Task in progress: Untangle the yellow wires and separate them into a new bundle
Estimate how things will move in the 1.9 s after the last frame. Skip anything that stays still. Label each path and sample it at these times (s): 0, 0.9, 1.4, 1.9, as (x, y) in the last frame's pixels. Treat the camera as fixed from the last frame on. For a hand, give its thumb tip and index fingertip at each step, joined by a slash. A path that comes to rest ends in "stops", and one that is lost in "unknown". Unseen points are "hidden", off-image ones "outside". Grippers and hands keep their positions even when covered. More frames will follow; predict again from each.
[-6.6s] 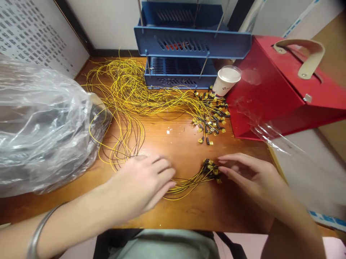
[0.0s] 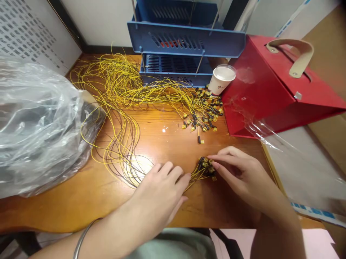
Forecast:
bundle of yellow and black wires: (195, 176) (163, 187) stops
yellow wire with black connector: hidden (188, 122) (170, 130) (167, 136)
left hand: (185, 195)/(189, 178) (188, 126)/(180, 127) (186, 159)/(182, 163) (199, 227)/(198, 208)

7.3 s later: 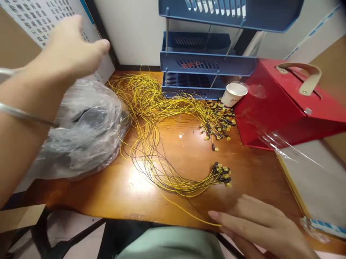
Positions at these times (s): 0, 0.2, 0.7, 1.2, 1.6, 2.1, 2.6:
bundle of yellow and black wires: (173, 184) (173, 184) (200, 183) (194, 185) (189, 187) (177, 185) (177, 185)
yellow wire with black connector: (176, 205) (182, 201) (206, 185) (209, 184) hidden hidden hidden
left hand: (103, 30)/(90, 31) (187, 135)/(187, 126) (191, 190)/(186, 195) (187, 195)/(182, 199) (175, 194)/(179, 193) (196, 141)/(191, 137) (202, 128)/(203, 129)
right hand: (232, 223)/(209, 222) (222, 210)/(205, 209) (231, 185)/(223, 185) (237, 172)/(232, 169) (238, 175)/(232, 170) (236, 177)/(231, 172) (232, 167)/(228, 163)

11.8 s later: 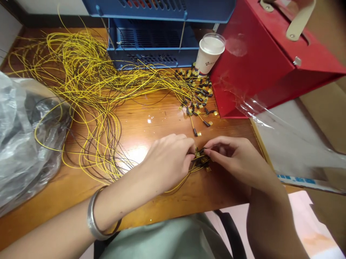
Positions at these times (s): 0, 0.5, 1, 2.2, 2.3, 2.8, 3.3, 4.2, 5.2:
bundle of yellow and black wires: (197, 163) (189, 175) (181, 180) (189, 158) (190, 156) (187, 153) (190, 152) (193, 165) (144, 183)
yellow wire with black connector: (192, 124) (192, 124) (192, 124) (192, 124) (192, 124) (192, 124) (192, 124) (194, 123) (147, 140)
left hand: (191, 154)/(191, 155) (192, 152)/(197, 159) (189, 159)/(198, 161) (195, 173)/(185, 160) (187, 179)/(184, 159) (184, 171)/(185, 152) (186, 172)/(187, 159) (193, 176)/(192, 155) (190, 73)/(194, 87)
right hand: (205, 151)/(203, 152) (210, 151)/(207, 150) (209, 174)/(207, 154) (207, 157)/(201, 144) (207, 156)/(201, 144) (205, 151)/(197, 145) (206, 155)/(202, 145) (200, 129)/(200, 131) (244, 153)/(226, 159)

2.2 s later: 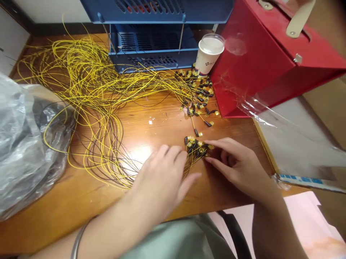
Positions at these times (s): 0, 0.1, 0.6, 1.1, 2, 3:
bundle of yellow and black wires: (190, 158) (191, 156) (188, 153) (191, 152) (195, 166) (146, 183)
yellow wire with black connector: (193, 124) (193, 124) (193, 124) (193, 124) (195, 123) (147, 141)
left hand: (197, 173)/(186, 161) (189, 179)/(186, 160) (186, 172)/(186, 152) (188, 173)/(188, 160) (195, 176)/(193, 155) (189, 74)/(194, 88)
right hand: (209, 157)/(203, 144) (208, 156)/(203, 144) (206, 151)/(198, 145) (207, 155)/(203, 145) (202, 130)/(202, 131) (244, 152)/(227, 159)

